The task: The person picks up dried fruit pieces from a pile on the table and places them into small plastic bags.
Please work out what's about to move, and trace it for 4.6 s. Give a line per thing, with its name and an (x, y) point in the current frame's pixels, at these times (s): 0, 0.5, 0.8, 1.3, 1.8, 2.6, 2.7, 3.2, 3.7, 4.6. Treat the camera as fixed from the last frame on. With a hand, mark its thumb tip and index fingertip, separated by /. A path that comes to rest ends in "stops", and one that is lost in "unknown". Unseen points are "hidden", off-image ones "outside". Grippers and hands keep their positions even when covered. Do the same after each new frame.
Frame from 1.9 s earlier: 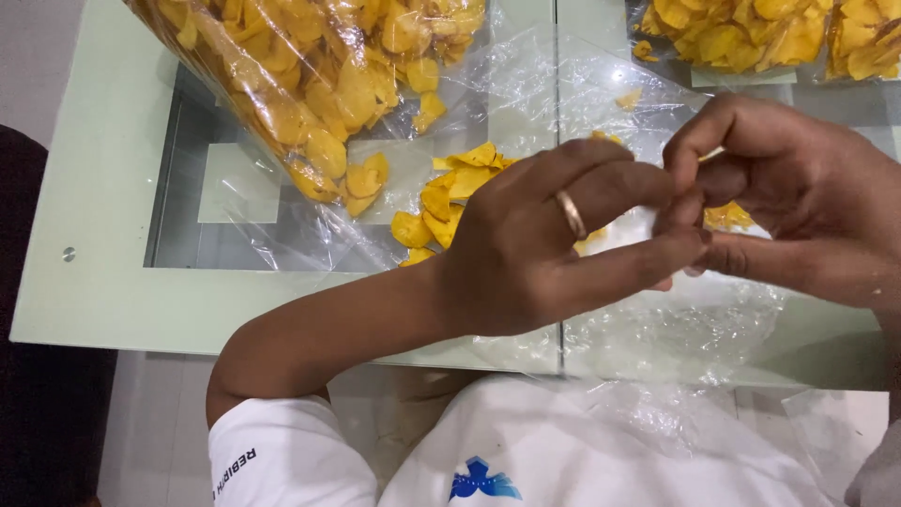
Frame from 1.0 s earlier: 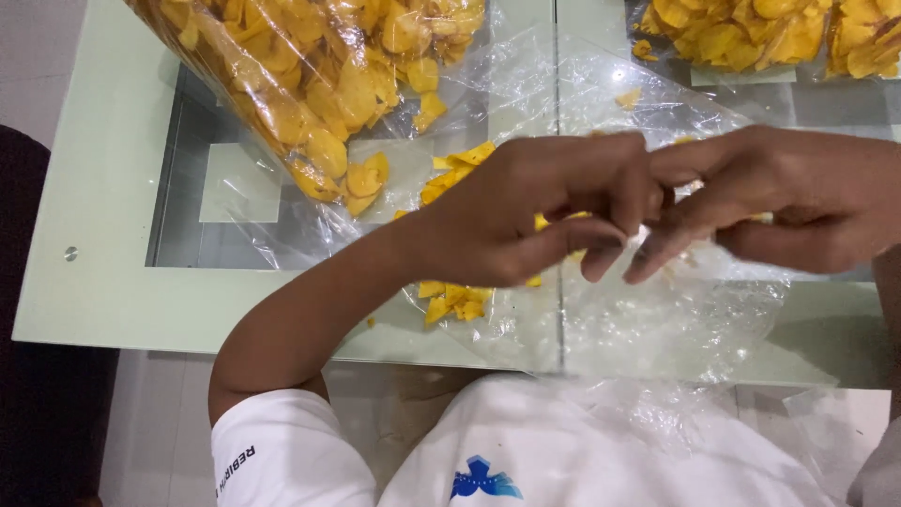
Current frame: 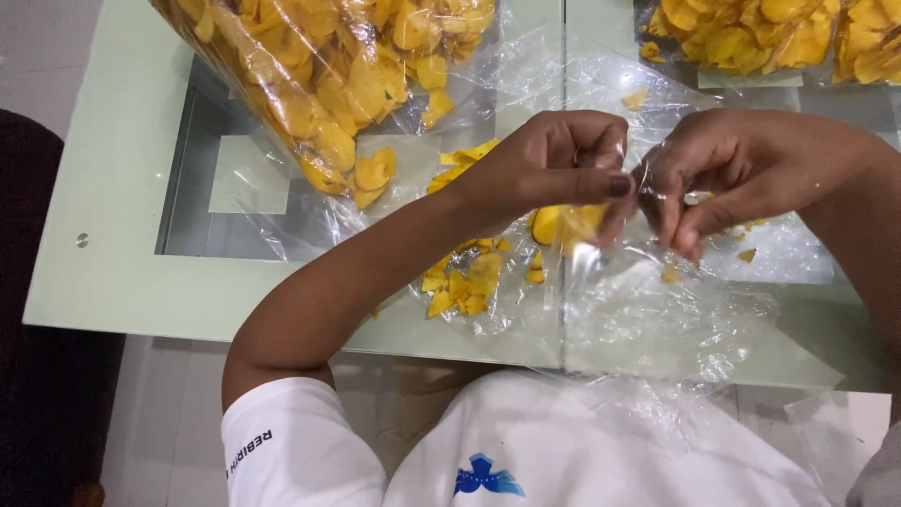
small clear plastic bag: (619, 253) (567, 86) (496, 131) (450, 155) (465, 155) (457, 161) (457, 158) (508, 146) (514, 142) (505, 130)
bunch of round yellow fruit slices: (567, 225) (567, 225) (567, 225) (567, 225) (579, 222) (553, 208) (533, 193) (498, 163) (500, 163) (485, 157)
left hand: (630, 188)/(584, 177) (598, 218)/(558, 34) (525, 116)/(521, 109) (417, 113)/(449, 106) (414, 110)/(456, 129) (387, 118)/(448, 127) (385, 118)/(449, 128) (419, 125)/(498, 80) (416, 126)/(503, 75) (408, 136)/(463, 58)
right hand: (677, 248)/(661, 248) (649, 99)/(591, 40) (593, 144)/(558, 128) (588, 168)/(570, 142) (585, 222)/(558, 186) (612, 204)/(633, 160) (595, 193)/(613, 149) (561, 151)/(549, 154) (563, 145)/(587, 151) (576, 147)/(563, 146)

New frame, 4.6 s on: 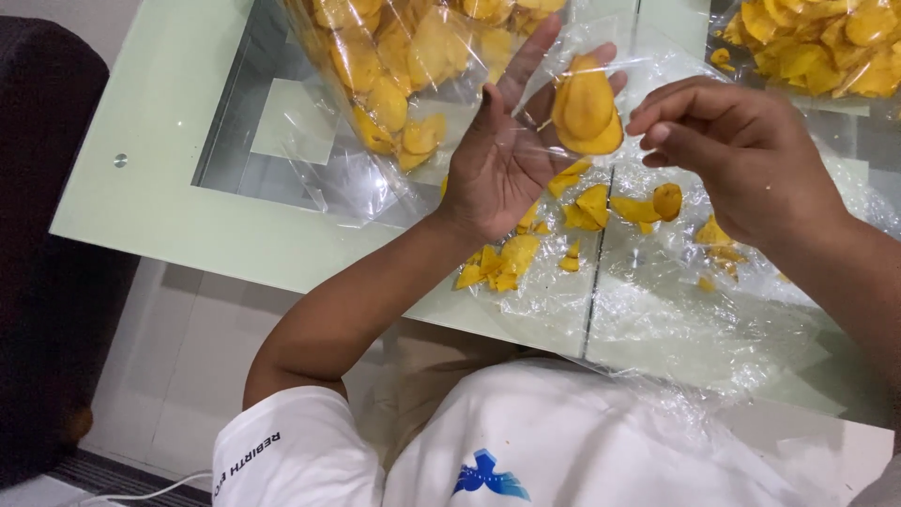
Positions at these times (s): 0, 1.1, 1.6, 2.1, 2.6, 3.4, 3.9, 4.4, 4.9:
small clear plastic bag: (580, 101) (586, 122) (590, 131) (591, 129) (598, 159) (605, 183) (606, 178) stops
bunch of round yellow fruit slices: (587, 107) (578, 124) (595, 137) (598, 135) (579, 153) (591, 174) (597, 159) (597, 155) (599, 148)
left hand: (490, 88)/(549, 23) (522, 100)/(588, 63) (524, 97)/(598, 79) (508, 87)/(585, 74) (544, 129)/(618, 106) (598, 161)/(594, 150) (595, 167)/(599, 164) (598, 168)/(605, 156) (592, 160)/(602, 149)
right hand: (648, 131)/(634, 128) (632, 137)/(642, 96) (610, 170)/(600, 150) (639, 159)/(649, 97) (606, 174)/(612, 137) (628, 161)/(617, 118) (622, 146)/(620, 144) (624, 139)/(605, 148) (632, 129)/(614, 154)

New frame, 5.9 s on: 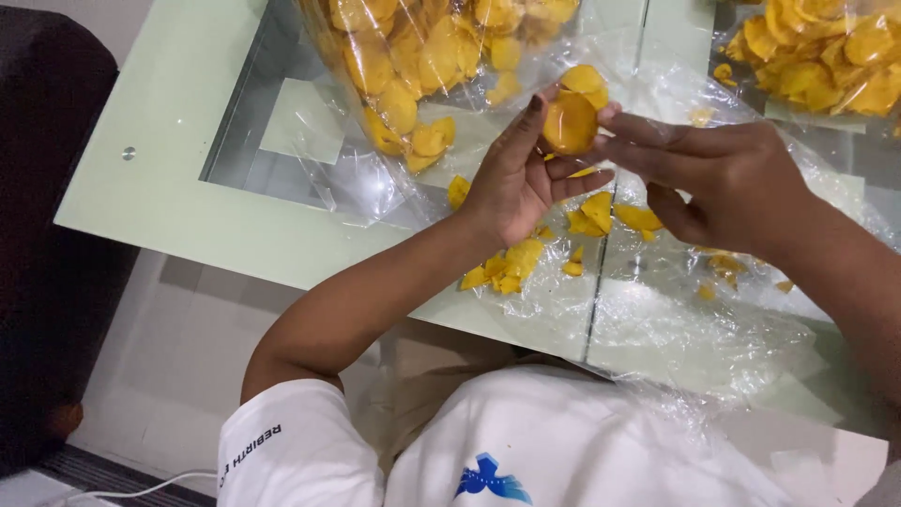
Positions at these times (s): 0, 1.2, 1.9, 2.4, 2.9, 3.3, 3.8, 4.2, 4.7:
small clear plastic bag: (591, 124) (644, 136) (546, 69) (551, 74) (549, 90) (563, 92) (599, 98) (604, 105) (614, 115)
bunch of round yellow fruit slices: (573, 113) (602, 139) (540, 72) (549, 77) (539, 96) (541, 104) (551, 115) (556, 130) (553, 128)
bunch of long yellow fruit slices: (536, 139) (536, 139) (536, 139) (560, 192) (586, 209) (596, 199) (617, 197) (656, 170) (761, 95)
left hand: (537, 102)/(573, 88) (567, 120)/(617, 74) (483, 51)/(565, 36) (497, 55)/(574, 41) (487, 67)/(555, 43) (494, 72)/(563, 46) (504, 88)/(576, 53) (537, 109)/(575, 69) (526, 93)/(582, 63)
right hand: (663, 166)/(602, 151) (701, 160)/(711, 140) (618, 188)/(606, 165) (584, 211)/(552, 160) (597, 244)/(570, 174) (606, 211)/(583, 186) (623, 209)/(597, 189) (651, 195)/(631, 163) (762, 100)/(760, 69)

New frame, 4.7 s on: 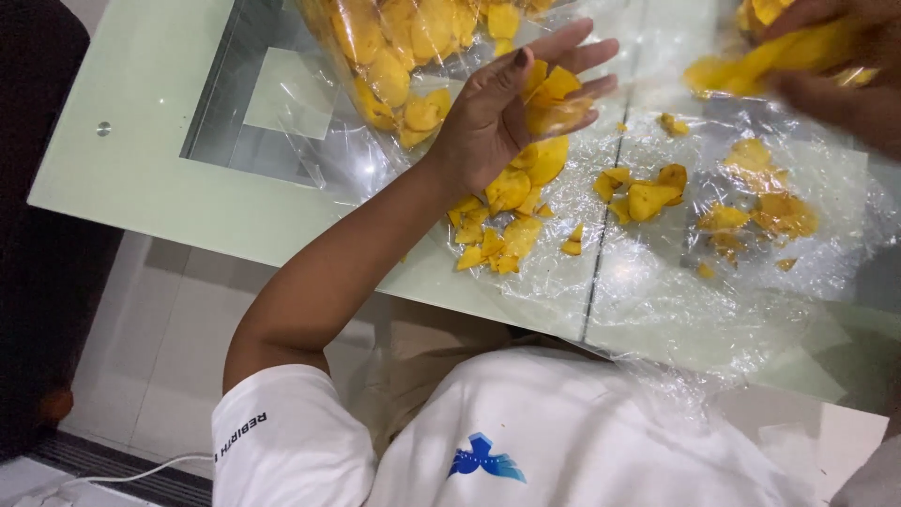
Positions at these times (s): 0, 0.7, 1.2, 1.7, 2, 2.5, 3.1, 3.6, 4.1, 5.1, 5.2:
small clear plastic bag: (619, 85) (646, 117) (649, 114) (645, 113) (645, 122) (650, 116) (641, 138) (627, 121) (624, 144) (618, 131) (622, 134)
bunch of round yellow fruit slices: (555, 99) (576, 139) (577, 135) (575, 136) (578, 143) (574, 136) (566, 152) (558, 144) (566, 157) (557, 146) (561, 147)
bunch of long yellow fruit slices: (774, 62) (815, 44) (781, 72) (768, 66) (657, 102) (635, 108) (591, 139) (586, 125) (590, 141) (595, 122) (600, 126)
left hand: (527, 59)/(586, 28) (560, 96)/(618, 81) (558, 92)/(616, 73) (553, 96)/(611, 74) (560, 105)/(618, 84) (556, 94)/(613, 70) (567, 115)/(626, 91) (554, 92)/(612, 74) (567, 107)/(628, 95) (571, 131)/(607, 82) (573, 133)/(610, 86)
right hand: (770, 72)/(770, 37) (780, 84)/(792, 29) (798, 84)/(786, 66) (808, 64)/(809, 39) (719, 95)/(767, 78) (820, 58)/(751, 69) (708, 161)/(613, 119) (786, 85)/(711, 105) (667, 172)/(647, 146) (676, 150)/(652, 115) (690, 158)/(653, 124)

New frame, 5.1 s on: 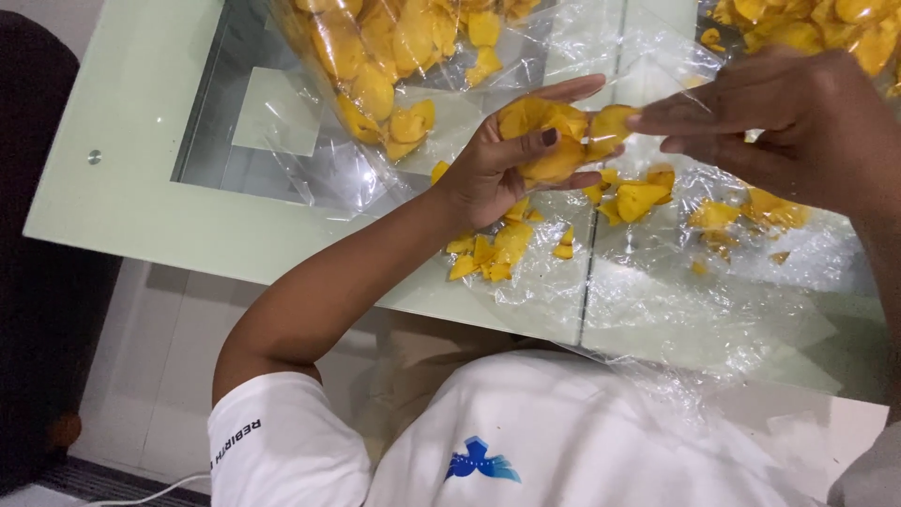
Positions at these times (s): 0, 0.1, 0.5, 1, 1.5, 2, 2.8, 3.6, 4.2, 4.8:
small clear plastic bag: (605, 134) (609, 137) (612, 127) (620, 116) (617, 141) (613, 141) (614, 146) (635, 124) (624, 128) (614, 157)
bunch of round yellow fruit slices: (545, 152) (549, 153) (548, 144) (559, 133) (574, 156) (575, 142) (575, 151) stops
bunch of long yellow fruit slices: (580, 127) (585, 130) (587, 119) (599, 115) (609, 147) (606, 137) (606, 137) (617, 134) (613, 124) (607, 161)
left hand: (557, 137)/(592, 85) (560, 139)/(595, 89) (555, 130)/(590, 75) (564, 153)/(596, 67) (591, 179)/(595, 99) (584, 168)/(584, 132) (590, 178)/(592, 139) (569, 145)/(597, 112) (565, 143)/(601, 98) (576, 156)/(616, 112)
right hand: (665, 151)/(638, 117) (680, 158)/(640, 125) (696, 137)/(638, 110) (734, 70)/(717, 69) (607, 199)/(613, 102) (600, 176)/(615, 123) (601, 164)/(613, 150) (710, 104)/(689, 88) (675, 123)/(678, 89) (659, 178)/(641, 152)

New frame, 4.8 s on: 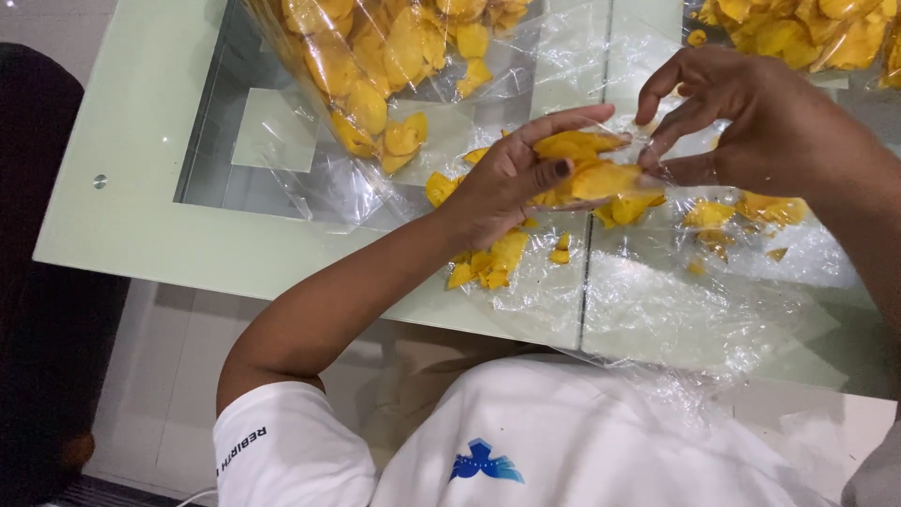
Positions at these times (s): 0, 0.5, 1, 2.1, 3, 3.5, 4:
small clear plastic bag: (605, 162) (596, 160) (587, 159) (592, 148) (601, 136) (577, 110) (571, 110)
bunch of round yellow fruit slices: (566, 163) (560, 159) (556, 160) (547, 149) (553, 143) (527, 122) (520, 116)
bunch of long yellow fruit slices: (598, 166) (586, 161) (568, 157) (559, 140) (566, 135) (537, 109) (530, 105)
left hand: (565, 163)/(604, 117) (561, 172)/(573, 144) (567, 165)/(584, 124) (565, 164)/(570, 128) (542, 126)/(577, 105) (507, 99)/(547, 77) (512, 109)/(541, 76)
right hand: (652, 180)/(633, 155) (633, 167)/(623, 150) (613, 173)/(604, 156) (651, 154)/(597, 168) (707, 113)/(652, 124) (830, 53)/(781, 85) (705, 200)/(648, 174)

